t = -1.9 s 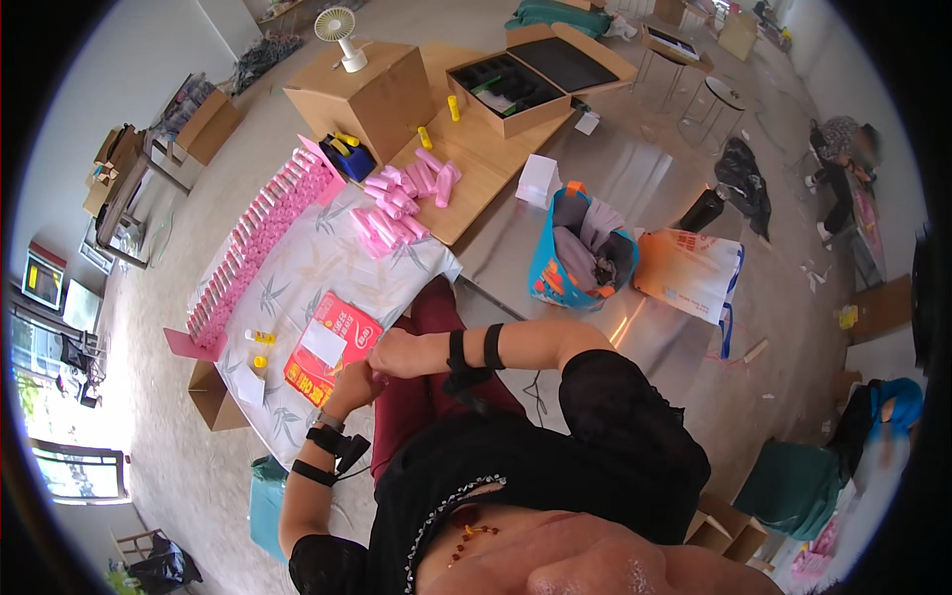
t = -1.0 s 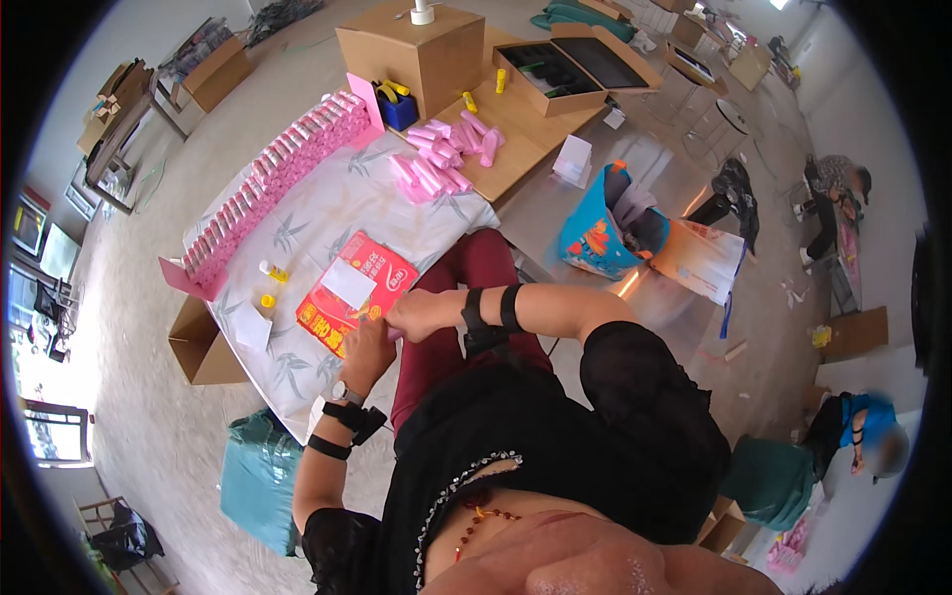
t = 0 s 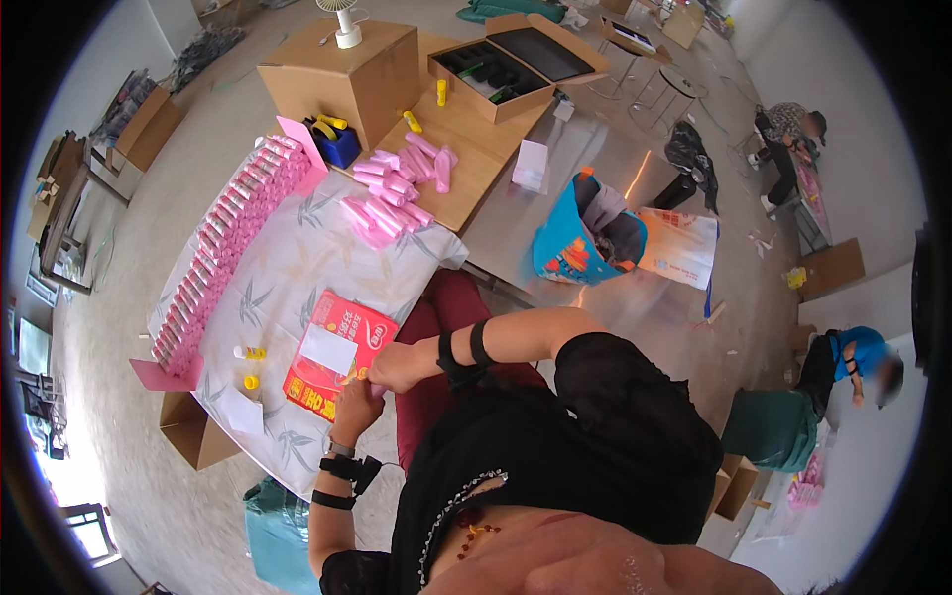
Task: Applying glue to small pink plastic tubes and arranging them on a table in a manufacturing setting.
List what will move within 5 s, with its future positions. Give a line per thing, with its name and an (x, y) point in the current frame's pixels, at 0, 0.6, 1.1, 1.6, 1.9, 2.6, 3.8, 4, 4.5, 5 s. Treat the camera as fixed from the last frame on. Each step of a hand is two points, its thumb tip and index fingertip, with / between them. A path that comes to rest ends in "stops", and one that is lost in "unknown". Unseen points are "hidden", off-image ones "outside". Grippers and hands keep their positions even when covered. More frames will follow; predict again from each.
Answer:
pink plastic roll: (378, 390) (364, 391) (339, 360) (360, 360) (353, 359) (339, 350) stops
left hand: (373, 392)/(367, 385) (372, 410)/(376, 398) (343, 376)/(345, 362) (358, 366)/(358, 360) (357, 364)/(347, 363) (339, 364)/(331, 360) (350, 359)/(342, 352) (344, 362)/(338, 359) stops
right hand: (385, 386)/(382, 378) (368, 390)/(362, 389) (351, 384)/(347, 383) (367, 396)/(345, 382) (354, 356)/(347, 347) (354, 338)/(341, 332) (349, 333)/(342, 335) (350, 331)/(344, 335) (351, 332)/(327, 328) (350, 332)/(325, 327)

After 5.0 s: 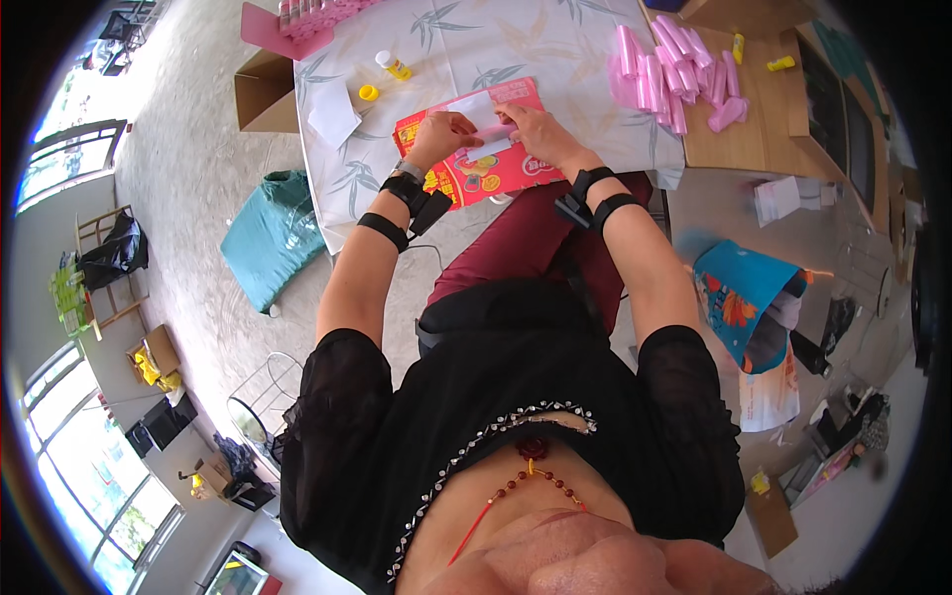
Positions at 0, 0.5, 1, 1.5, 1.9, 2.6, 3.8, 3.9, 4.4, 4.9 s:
pink plastic roll: (488, 134) (488, 135) (487, 135) (488, 134) (490, 132) (488, 126) (421, 75) (441, 88) (580, 105) (615, 122)
white paper label: (478, 119) (478, 119) (478, 119) (478, 119) (475, 117) (473, 113) (436, 76) (441, 89) (557, 84) (595, 99)
left hand: (478, 145)/(470, 133) (480, 144)/(471, 134) (479, 145)/(469, 134) (480, 142)/(469, 135) (484, 162)/(491, 135) (488, 154)/(487, 123) (434, 99)/(424, 82) (448, 107)/(433, 82) (556, 148)/(572, 101) (590, 166)/(614, 117)
right hand: (514, 132)/(497, 107) (515, 133)/(497, 110) (516, 131)/(495, 109) (501, 132)/(500, 120) (498, 126)/(501, 119) (503, 132)/(493, 118) (481, 132)/(481, 109) (477, 121)/(476, 95) (581, 135)/(580, 94) (618, 141)/(617, 107)

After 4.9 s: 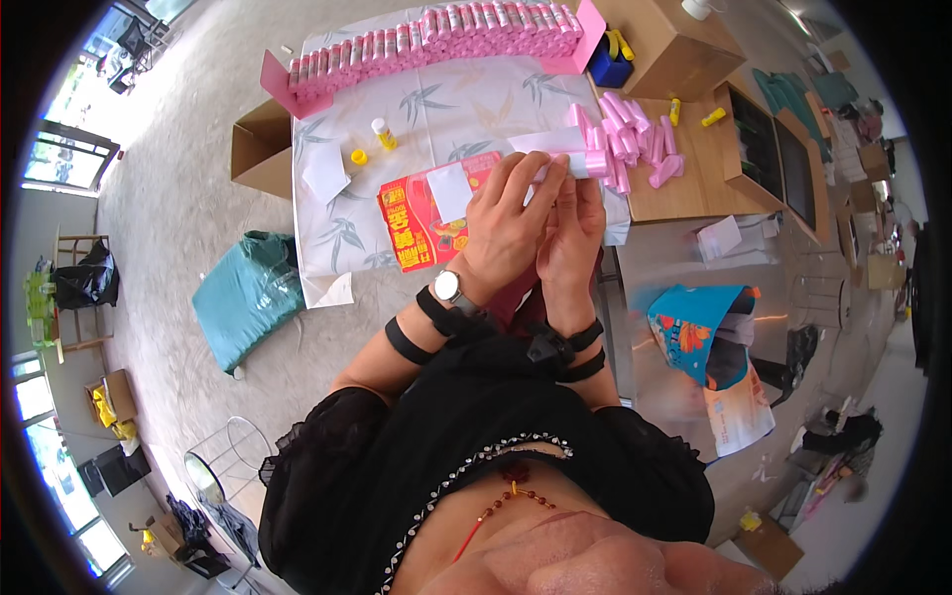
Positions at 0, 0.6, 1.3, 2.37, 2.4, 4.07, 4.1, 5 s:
pink plastic roll: (565, 165) (579, 170) (585, 175) (606, 171) (607, 172) (613, 173) (613, 173) (609, 163)
white paper label: (550, 146) (563, 149) (572, 164) (603, 164) (604, 165) (611, 167) (612, 167) (610, 156)
left hand: (548, 201)/(564, 157) (559, 198)/(579, 158) (550, 189)/(576, 163) (582, 179)/(596, 160) (582, 178)/(596, 160) (583, 178)/(610, 159) (583, 179)/(611, 160) (595, 169)/(598, 153)
right hand: (568, 181)/(567, 156) (572, 185)/(580, 156) (574, 189)/(585, 160) (604, 182)/(606, 160) (604, 182)/(607, 159) (607, 182)/(607, 161) (607, 182)/(607, 161) (610, 170)/(609, 153)

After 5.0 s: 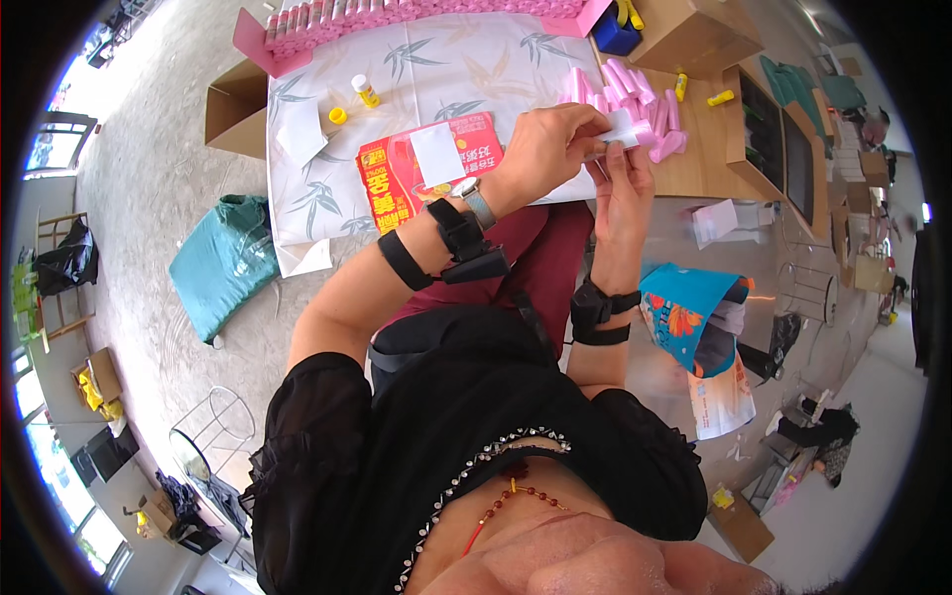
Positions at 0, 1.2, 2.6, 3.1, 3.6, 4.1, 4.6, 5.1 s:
pink plastic roll: (616, 137) (602, 110) (549, 149) (495, 130) (484, 142) outside hidden hidden
white paper label: (617, 129) (606, 109) (551, 148) (499, 127) (490, 131) outside hidden hidden
left hand: (600, 143)/(605, 126) (590, 123)/(582, 105) (524, 176)/(536, 160) (484, 157)/(468, 143) (473, 147)/(491, 113) outside (528, 48)/(522, 41) (575, 97)/(557, 92)
right hand: (616, 145)/(615, 126) (614, 121)/(603, 99) (590, 126)/(544, 138) (491, 112)/(490, 121) (507, 114)/(472, 129) (509, 156)/(485, 166) (522, 160)/(502, 162) (540, 177)/(524, 176)

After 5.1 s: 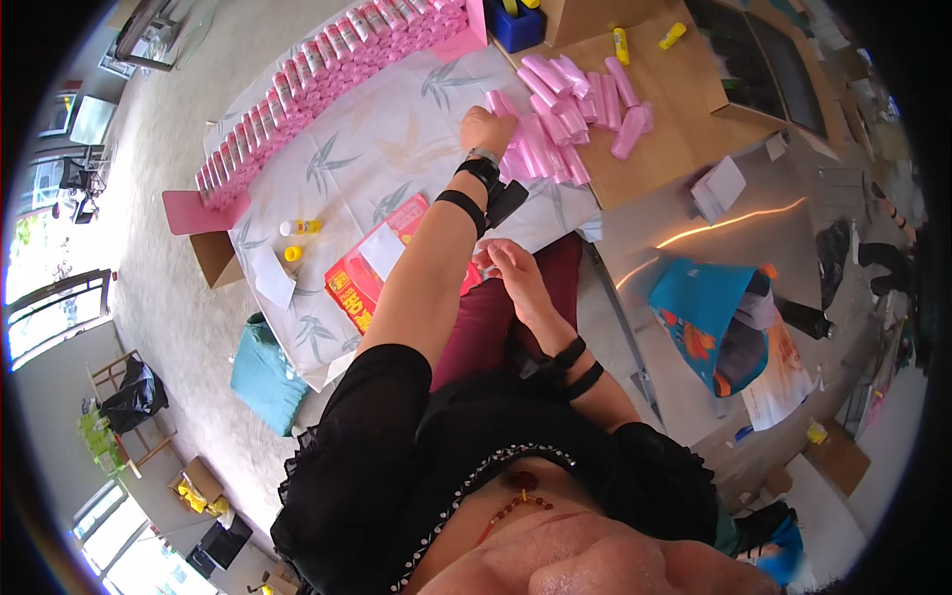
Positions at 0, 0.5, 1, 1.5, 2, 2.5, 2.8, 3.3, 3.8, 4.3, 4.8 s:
pink plastic roll: (501, 113) (478, 157) (436, 349) (405, 335) (387, 337) (428, 364) (436, 364) (430, 364) (410, 355) (413, 323) (396, 320)
left hand: (508, 119)/(489, 120) (466, 154)/(461, 134) (452, 300)/(432, 276) (432, 298)/(420, 262) (425, 294)/(400, 275) (428, 327)/(418, 306) (431, 332)/(424, 310) (426, 336)/(420, 316) (425, 336)/(423, 314) (437, 314)/(431, 298) (420, 311)/(407, 295)
right hand: (493, 245)/(479, 247) (516, 232)/(523, 205) (477, 289)/(489, 253) (473, 276)/(459, 266) (446, 275)/(439, 249) (434, 321)/(435, 287) (442, 335)/(440, 305) (442, 345)/(439, 322) (436, 327)/(437, 315) (438, 293)/(433, 287) (431, 283)/(431, 271)

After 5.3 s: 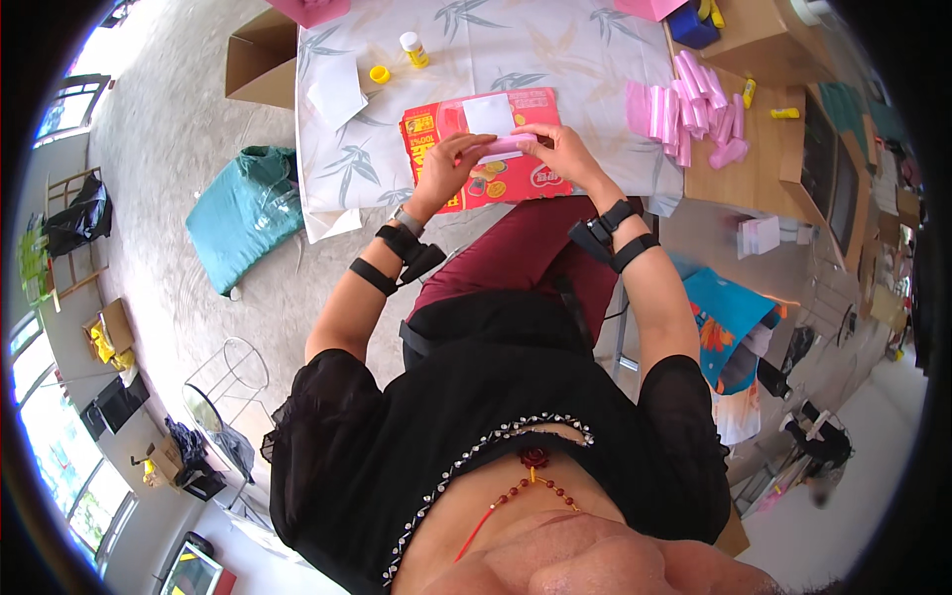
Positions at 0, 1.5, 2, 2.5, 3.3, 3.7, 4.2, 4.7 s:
pink plastic roll: (504, 144) (504, 131) (495, 130) (492, 129) (488, 126) (491, 125) (503, 122) (499, 116)
left hand: (486, 154)/(491, 138) (495, 150)/(496, 141) (486, 145)/(484, 140) (480, 129)/(470, 124) (478, 125)/(466, 122) (485, 128)/(481, 113) (489, 139)/(499, 117) (485, 123)/(493, 110)
right hand: (518, 147)/(514, 138) (520, 133)/(512, 120) (522, 133)/(510, 121) (522, 129)/(508, 114) (526, 133)/(513, 111) (514, 136)/(500, 119) (515, 141)/(510, 125) (495, 160)/(496, 134)

